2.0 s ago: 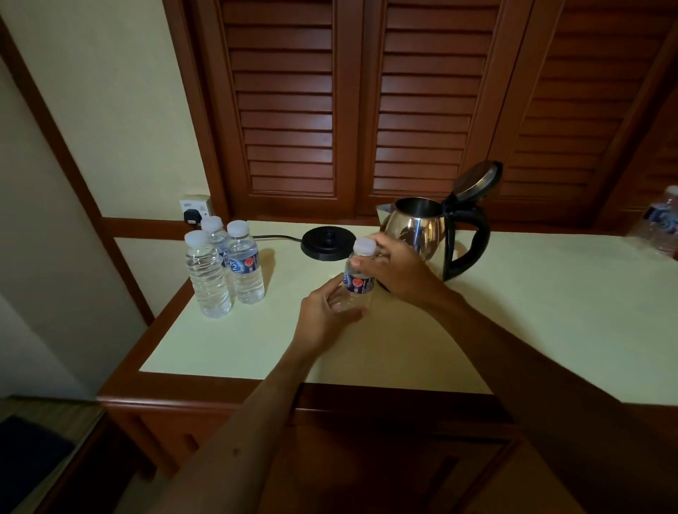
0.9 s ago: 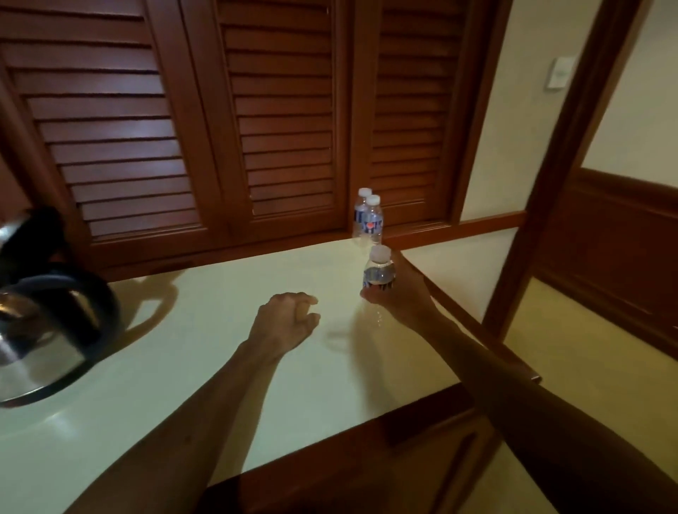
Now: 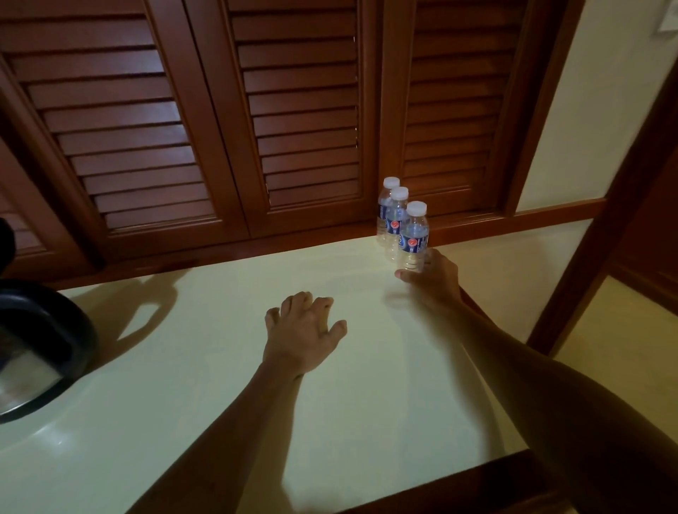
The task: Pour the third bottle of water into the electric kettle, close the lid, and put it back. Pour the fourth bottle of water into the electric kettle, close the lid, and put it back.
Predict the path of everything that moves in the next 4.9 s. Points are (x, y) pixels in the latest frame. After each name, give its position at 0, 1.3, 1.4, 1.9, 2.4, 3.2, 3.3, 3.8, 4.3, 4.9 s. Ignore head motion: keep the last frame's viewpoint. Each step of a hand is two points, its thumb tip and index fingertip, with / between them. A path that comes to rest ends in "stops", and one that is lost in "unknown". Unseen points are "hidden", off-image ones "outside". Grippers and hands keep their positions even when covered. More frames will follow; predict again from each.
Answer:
left hand: (342, 318)/(329, 297) outside outside outside outside outside outside outside outside outside
right hand: (397, 272)/(411, 258) outside outside outside outside outside outside outside outside outside

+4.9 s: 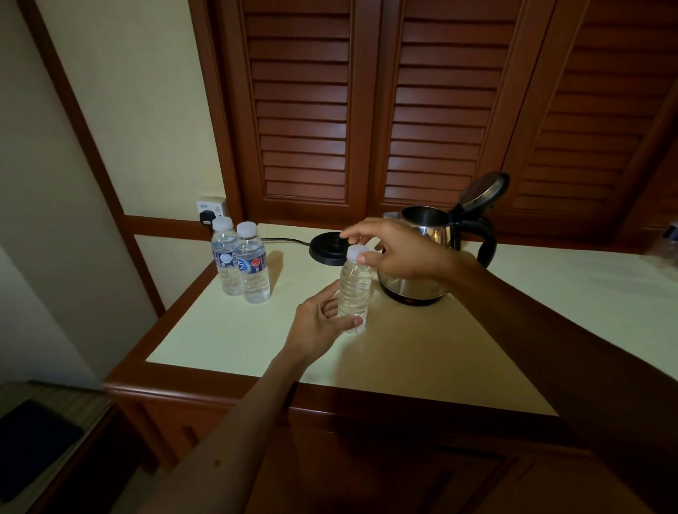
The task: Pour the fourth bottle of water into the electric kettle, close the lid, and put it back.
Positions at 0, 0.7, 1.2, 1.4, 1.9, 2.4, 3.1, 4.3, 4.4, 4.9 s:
clear water bottle without label: (355, 290) (355, 288) (355, 292) (356, 291) (357, 290) (365, 286) (382, 222) (378, 215) stops
white bottle cap: (357, 252) (358, 248) (401, 314) (403, 324) stops
left hand: (363, 323)/(355, 279) (363, 323)/(355, 279) (362, 323)/(352, 284) (363, 323)/(352, 284) (368, 320)/(349, 278) (374, 304)/(360, 271) (381, 240)/(368, 226) (369, 233)/(372, 201) (368, 233)/(368, 203) (368, 232)/(373, 197)
right hand: (353, 255)/(341, 234) (366, 253)/(342, 246) (394, 319)/(391, 308) (397, 331)/(394, 314) (434, 344)/(432, 313) stops

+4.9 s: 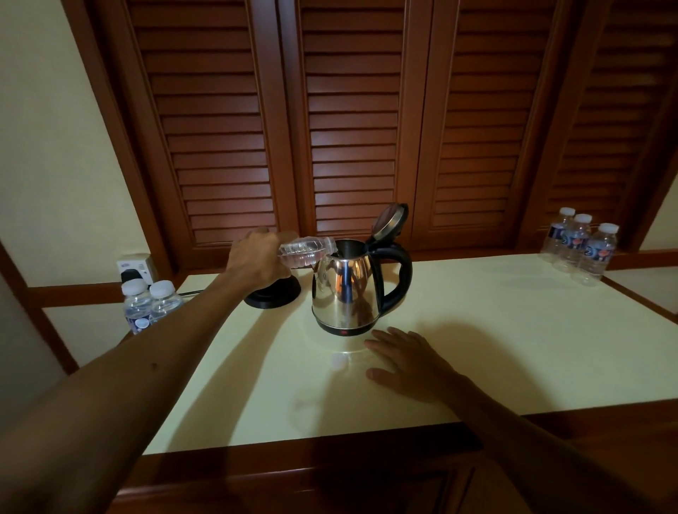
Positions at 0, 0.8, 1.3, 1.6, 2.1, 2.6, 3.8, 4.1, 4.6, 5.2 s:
clear water bottle without label: (296, 254) (295, 250) (294, 248) (295, 246) (296, 245) (296, 243) (306, 234) (308, 231) (309, 229) (302, 251)
left hand: (290, 272)/(291, 238) (288, 264)/(297, 226) (288, 259)/(300, 224) (288, 259)/(300, 226) (287, 257)/(300, 223) (286, 252)/(300, 217) (290, 227)/(318, 205) (297, 225)/(318, 201) (299, 225)/(325, 202) (302, 269)/(306, 236)

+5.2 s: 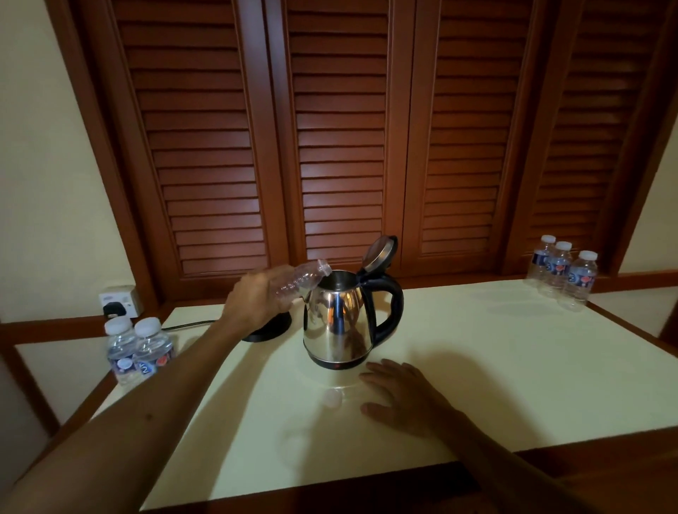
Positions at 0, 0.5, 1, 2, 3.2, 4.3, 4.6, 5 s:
clear water bottle without label: (293, 284) (290, 353) (290, 359) (291, 362) (292, 365) (423, 340) (517, 324) (598, 299)
white bottle cap: (333, 399) (333, 399) (318, 378) (284, 330) hidden (430, 314) (534, 295) (621, 273)
left hand: (294, 302)/(298, 268) (302, 386)/(285, 345) (304, 400)/(285, 358) (302, 401)/(282, 354) (303, 400)/(288, 356) (379, 390)/(379, 380) (465, 358)/(466, 357) (531, 325)/(509, 317)
right hand: (363, 404)/(362, 369) (362, 405)/(362, 372) (331, 403)/(336, 376) (298, 326)/(272, 321) (261, 322)/(298, 326) (412, 359)/(423, 331) (513, 340)/(524, 319) (597, 315)/(606, 302)

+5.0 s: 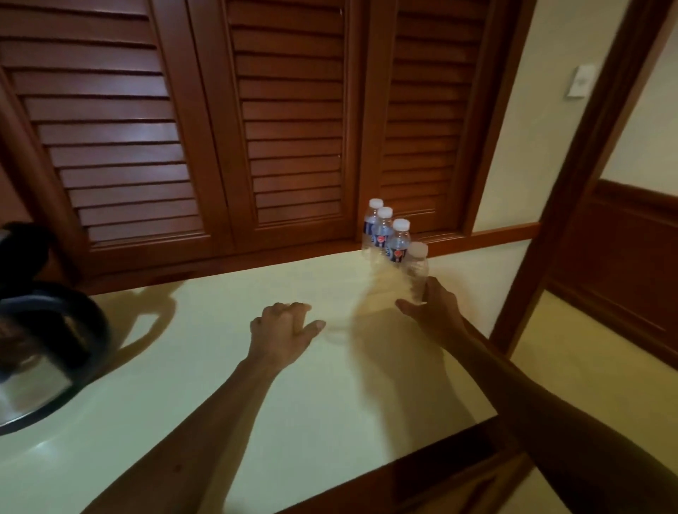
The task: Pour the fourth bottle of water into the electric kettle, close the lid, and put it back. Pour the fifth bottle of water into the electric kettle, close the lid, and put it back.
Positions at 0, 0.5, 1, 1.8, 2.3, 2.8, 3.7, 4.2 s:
white bottle cap: (417, 249) (422, 236) (422, 237) hidden hidden hidden hidden hidden
left hand: (322, 319)/(309, 307) (322, 324)/(303, 315) (305, 328)/(302, 321) outside outside outside outside outside
right hand: (396, 299)/(413, 281) (400, 292)/(417, 279) (398, 312)/(425, 294) outside/(15, 464) outside outside outside outside

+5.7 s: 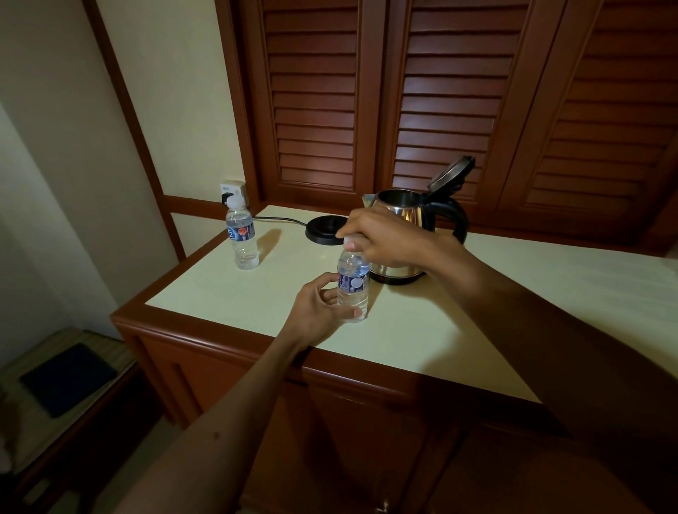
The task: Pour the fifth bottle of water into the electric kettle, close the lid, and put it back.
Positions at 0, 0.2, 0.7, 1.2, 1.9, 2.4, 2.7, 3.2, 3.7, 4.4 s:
clear water bottle with blue label: (353, 282) (352, 280) (349, 278) (350, 274) (360, 207) (361, 197) (360, 197) (357, 197) (361, 192) (363, 188)
white bottle cap: (352, 243) (355, 234) (396, 309) stops
left hand: (362, 316)/(352, 285) (361, 315)/(352, 286) (360, 309)/(346, 274) (363, 300)/(345, 266) (357, 237)/(347, 199) (348, 222)/(348, 181) (344, 222)/(348, 178) (338, 220)/(352, 181) (340, 215)/(356, 172) (345, 208)/(361, 168)
right hand: (349, 244)/(352, 253) (361, 241)/(335, 220) (388, 314)/(389, 300) (420, 320)/(419, 297) stops

